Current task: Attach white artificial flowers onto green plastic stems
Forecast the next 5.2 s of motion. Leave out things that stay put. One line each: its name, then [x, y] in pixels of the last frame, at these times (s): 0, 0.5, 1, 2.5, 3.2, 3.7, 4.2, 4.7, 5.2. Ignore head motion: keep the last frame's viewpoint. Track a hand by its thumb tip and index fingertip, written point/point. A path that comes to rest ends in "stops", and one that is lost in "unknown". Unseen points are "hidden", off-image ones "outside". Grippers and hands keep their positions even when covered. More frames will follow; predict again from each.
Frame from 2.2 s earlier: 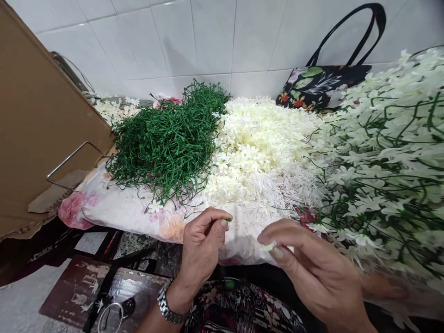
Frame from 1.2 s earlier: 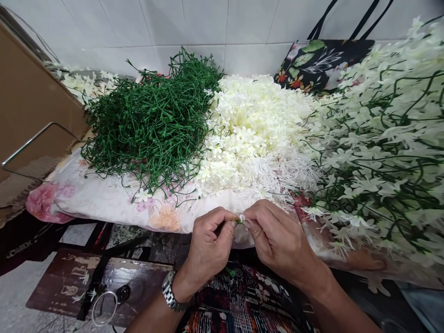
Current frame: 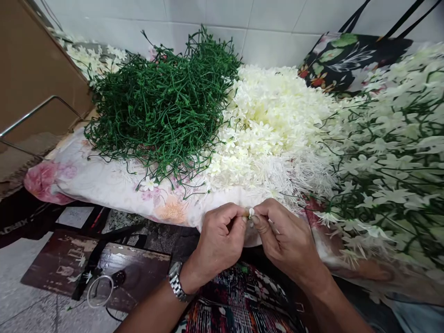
forked green plastic stem: [247, 217] [247, 219] [249, 220] [244, 216] [251, 244] [228, 217] [220, 192] [222, 180] [220, 179]
white artificial flower: [251, 213] [255, 220] [253, 219] [250, 218] [235, 227] [214, 213] [226, 183] [229, 172] [227, 175]
left hand: [241, 218]/[248, 230] [244, 218]/[250, 227] [242, 219]/[251, 232] [237, 213]/[243, 219] [256, 244]/[255, 241] [236, 218]/[236, 223] [224, 186]/[236, 174] [215, 184]/[234, 166] [221, 178]/[233, 178]
right hand: [257, 215]/[253, 223] [268, 222]/[261, 222] [262, 219]/[257, 227] [268, 225]/[263, 218] [270, 250]/[254, 253] [280, 214]/[268, 212] [274, 206]/[264, 210] [279, 206]/[268, 212] [286, 209]/[279, 215]

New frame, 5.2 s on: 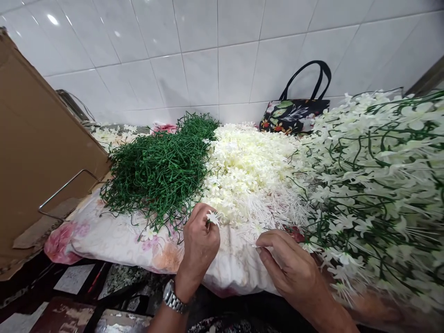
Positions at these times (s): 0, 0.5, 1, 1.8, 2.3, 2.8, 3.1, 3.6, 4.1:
forked green plastic stem: [207, 223] [207, 232] [216, 235] [228, 245] [232, 252] [234, 263] [236, 270] [233, 270] [238, 270]
white artificial flower: [213, 218] [205, 225] [208, 238] [203, 253] [205, 260] [215, 278] [221, 284] [227, 276] [225, 278]
white artificial flower: hidden hidden [234, 242] [236, 252] [239, 259] [244, 264] [242, 269] [238, 266] [245, 269]
left hand: [209, 222]/[218, 221] [219, 221]/[219, 225] [231, 235]/[230, 248] [231, 251]/[227, 251] [232, 256]/[231, 256] [232, 263]/[241, 274] [234, 270]/[242, 285] [233, 271]/[232, 288] [235, 272]/[241, 285]
right hand: [263, 246]/[259, 253] [258, 246]/[252, 250] [248, 243]/[242, 250] [242, 261]/[238, 252] [244, 259]/[238, 262] [251, 263]/[242, 267] [250, 265]/[242, 274] [249, 262]/[243, 274] [250, 268]/[241, 271]

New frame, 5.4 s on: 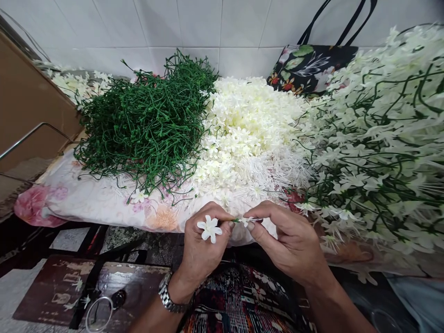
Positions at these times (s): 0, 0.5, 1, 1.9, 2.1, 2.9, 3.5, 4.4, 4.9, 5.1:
white artificial flower: [210, 228] [213, 227] [217, 224] [222, 221] [222, 222] [217, 222] [222, 225] hidden hidden hidden
white artificial flower: [247, 221] [245, 219] [239, 215] [237, 215] [238, 216] [240, 217] [242, 220] hidden hidden hidden
left hand: [230, 220]/[238, 225] [229, 223]/[240, 226] [228, 221]/[236, 230] [229, 219]/[234, 229] [231, 220]/[235, 230] [228, 221]/[236, 227] [231, 221]/[240, 227] [220, 224]/[227, 196] [219, 197]/[226, 205] [218, 196]/[227, 203]
right hand: [252, 221]/[246, 222] [252, 218]/[247, 221] [247, 215]/[242, 222] [245, 215]/[241, 223] [246, 216]/[241, 224] [248, 224]/[243, 213] [248, 217]/[243, 224] unknown

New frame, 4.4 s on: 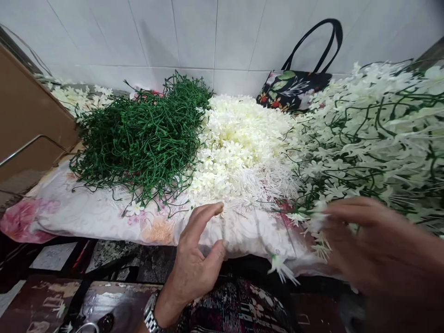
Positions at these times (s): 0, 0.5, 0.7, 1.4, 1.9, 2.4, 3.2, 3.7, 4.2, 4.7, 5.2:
white artificial flower: hidden hidden hidden [218, 215] [225, 228] [225, 228] [222, 226] [226, 228] [219, 228] [230, 242] [231, 229]
left hand: [216, 237]/[222, 208] [215, 209]/[222, 216] [214, 208]/[222, 215] [224, 213]/[221, 211] [228, 226]/[227, 224] [231, 227]/[227, 224] [228, 224]/[223, 223] [229, 227]/[226, 228] [224, 224]/[219, 225] [232, 239]/[231, 246] [163, 217]/[166, 222]

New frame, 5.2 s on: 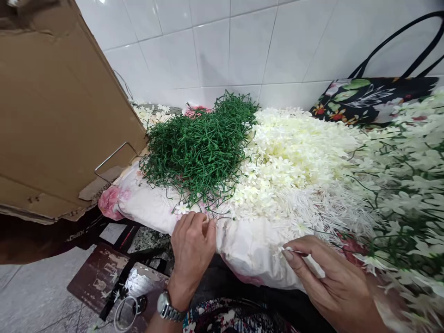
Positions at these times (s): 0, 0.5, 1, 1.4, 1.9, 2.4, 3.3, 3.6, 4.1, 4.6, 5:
white artificial flower: [280, 251] [274, 251] [276, 252] [277, 252] [282, 249] [288, 246] [278, 273] [287, 270] [283, 276] [276, 265] [274, 263]
forked green plastic stem: [221, 215] [218, 217] [222, 223] [245, 219] [258, 220] [255, 222] [264, 246] [267, 256] [274, 271] [270, 263] [269, 262]
left hand: [206, 219]/[209, 225] [205, 220]/[211, 229] [220, 226]/[221, 240] [240, 225]/[243, 233] [254, 224]/[257, 236] [247, 225]/[252, 234] [272, 255]/[284, 253] [263, 253]/[275, 260] [269, 266]/[285, 273] [266, 260]/[279, 274] [266, 258]/[278, 274]
right hand: [291, 251]/[287, 255] [286, 249]/[280, 254] [285, 251]/[282, 256] [286, 252]/[279, 256] [276, 250]/[265, 254] [298, 245]/[289, 247] [282, 264]/[277, 270] [290, 263]/[287, 267] [288, 268]/[285, 276] [280, 261]/[278, 269] [279, 258]/[276, 267]

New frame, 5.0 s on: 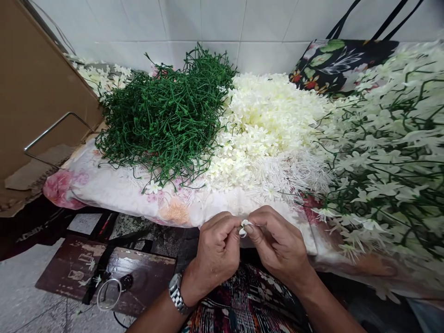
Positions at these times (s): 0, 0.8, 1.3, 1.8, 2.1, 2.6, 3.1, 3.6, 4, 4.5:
white artificial flower: [244, 228] [246, 223] [247, 225] [244, 221] [243, 220] [242, 219] [232, 220] [235, 220] stops
forked green plastic stem: [239, 228] [241, 222] [242, 224] [240, 221] [239, 220] [238, 218] [223, 217] [218, 222] [219, 222] [228, 223]
left hand: [237, 225]/[248, 237] [234, 222]/[245, 223] [235, 225]/[245, 230] [233, 221]/[243, 227] [234, 220]/[244, 229] [233, 220]/[243, 226] [227, 215]/[228, 219] [230, 221]/[233, 227] [231, 220]/[236, 227] [229, 220]/[237, 228]
right hand: [249, 222]/[246, 230] [253, 222]/[249, 226] [252, 222]/[247, 225] [249, 220]/[245, 224] [248, 219]/[244, 223] [248, 218]/[244, 223] [259, 219]/[254, 212] [249, 223]/[240, 225] [247, 219]/[242, 222] [244, 219]/[239, 226]

